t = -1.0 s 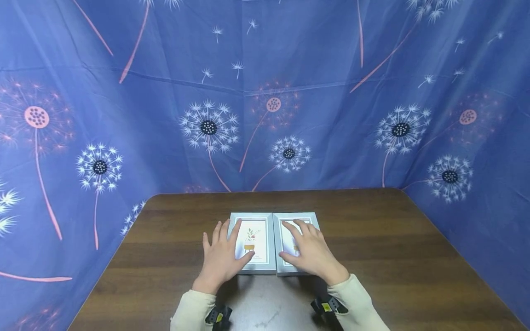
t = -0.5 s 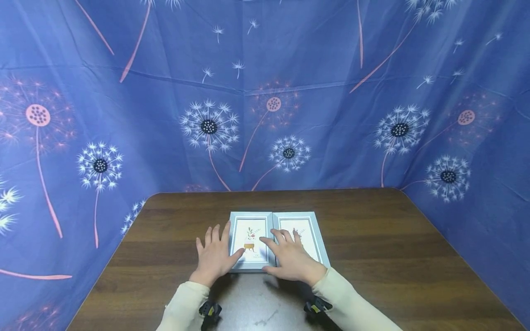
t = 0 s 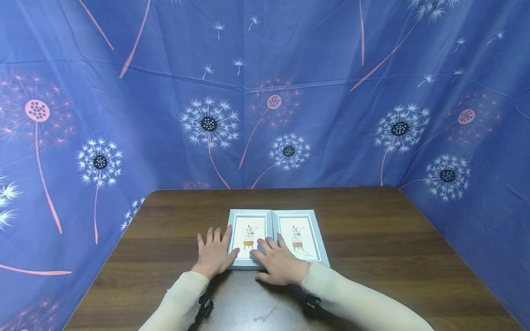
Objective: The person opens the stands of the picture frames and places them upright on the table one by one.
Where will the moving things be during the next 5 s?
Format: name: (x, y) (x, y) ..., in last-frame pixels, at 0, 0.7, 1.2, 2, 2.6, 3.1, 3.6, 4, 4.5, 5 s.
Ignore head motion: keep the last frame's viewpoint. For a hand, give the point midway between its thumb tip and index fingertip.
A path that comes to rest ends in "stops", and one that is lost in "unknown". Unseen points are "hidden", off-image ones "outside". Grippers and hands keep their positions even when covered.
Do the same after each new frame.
light blue picture frame: (250, 238) (250, 239) (242, 247) (240, 247) (236, 248) (236, 245) (241, 244) (244, 240) (247, 230) (249, 225)
left hand: (238, 239) (239, 238) (231, 240) (228, 234) (228, 228) (228, 227) (235, 214) (236, 205) stops
right hand: (257, 267) (259, 267) (257, 248) (255, 226) (257, 221) (257, 216) (253, 210) (251, 208) (252, 206) (257, 203)

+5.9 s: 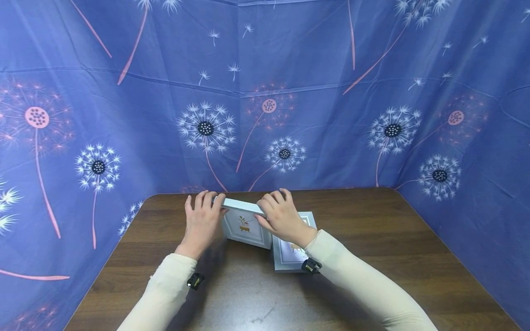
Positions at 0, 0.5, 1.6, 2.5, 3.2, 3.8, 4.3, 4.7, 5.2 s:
light blue picture frame: (244, 222) (240, 211) (256, 205) (247, 214) (251, 217) (251, 224) (247, 229) (250, 216) (252, 207)
left hand: (229, 205) (222, 202) (240, 206) (243, 213) (243, 216) (250, 222) (252, 225) (250, 213) (236, 208)
right hand: (261, 211) (259, 212) (263, 223) (257, 234) (249, 237) (260, 201) (254, 203) (258, 198) (269, 192)

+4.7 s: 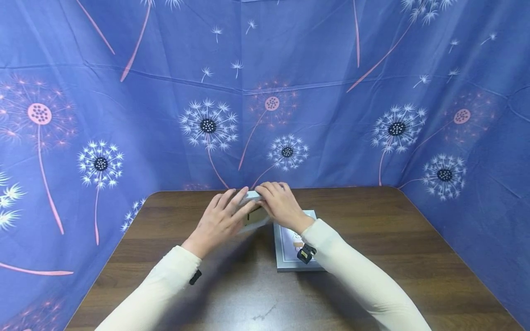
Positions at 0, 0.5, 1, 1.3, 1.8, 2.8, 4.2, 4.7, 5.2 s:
light blue picture frame: (252, 213) (254, 205) (253, 203) (251, 204) (249, 215) (248, 215) (248, 208) (248, 207) (249, 201)
left hand: (252, 211) (238, 206) (234, 208) (232, 198) (231, 197) (229, 196) (229, 193) (230, 194) (225, 191)
right hand: (260, 196) (271, 190) (276, 191) (275, 193) (270, 204) (270, 211) (270, 224) (271, 222) (272, 217)

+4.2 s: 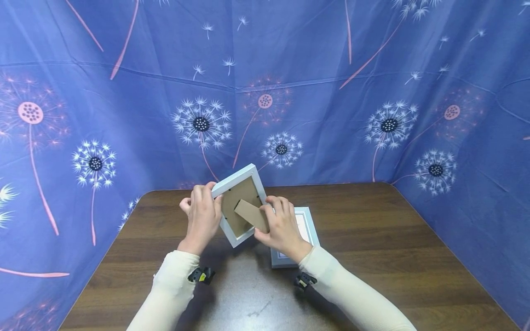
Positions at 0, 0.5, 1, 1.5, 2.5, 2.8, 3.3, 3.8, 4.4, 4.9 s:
light blue picture frame: (241, 206) (242, 204) (242, 199) (242, 192) (252, 190) (252, 193) (250, 197) (250, 198) (249, 198) (245, 196)
left hand: (222, 191) (223, 191) (219, 189) (213, 185) (221, 191) (225, 192) (228, 198) (232, 200) (222, 194) (206, 191)
right hand: (263, 221) (264, 219) (266, 214) (252, 219) (254, 216) (256, 217) (257, 213) (256, 216) (259, 212) (264, 205)

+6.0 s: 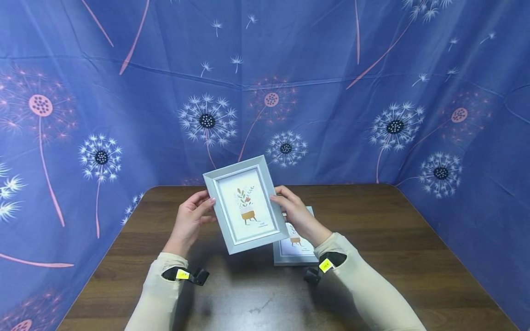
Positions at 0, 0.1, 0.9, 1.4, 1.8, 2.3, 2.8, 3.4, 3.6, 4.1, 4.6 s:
light blue picture frame: (245, 204) (244, 205) (233, 215) (232, 220) (232, 222) (230, 224) stops
left hand: (218, 198) (217, 197) (210, 202) (210, 207) (209, 209) (209, 212) (206, 214) (205, 215) (205, 217) (200, 210) (197, 200)
right hand: (275, 197) (273, 198) (260, 213) (260, 220) (259, 223) (258, 224) (256, 227) (255, 228) (256, 227) (264, 222) (282, 216)

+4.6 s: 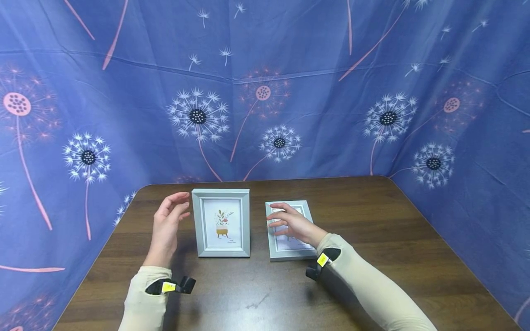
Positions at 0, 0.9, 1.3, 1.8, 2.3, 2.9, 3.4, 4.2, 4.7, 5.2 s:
light blue picture frame: (291, 229) (291, 229) (291, 229) (291, 229) (294, 229) (298, 230) (301, 228) (300, 219) (301, 218) (303, 213)
left hand: (190, 199) (252, 214) (276, 225) (274, 222) (271, 220) (278, 226) (281, 226) (278, 217) stops
right hand: (277, 212) (301, 209) (310, 213) (317, 216) (320, 215) (323, 213) (329, 214) (333, 207) stops

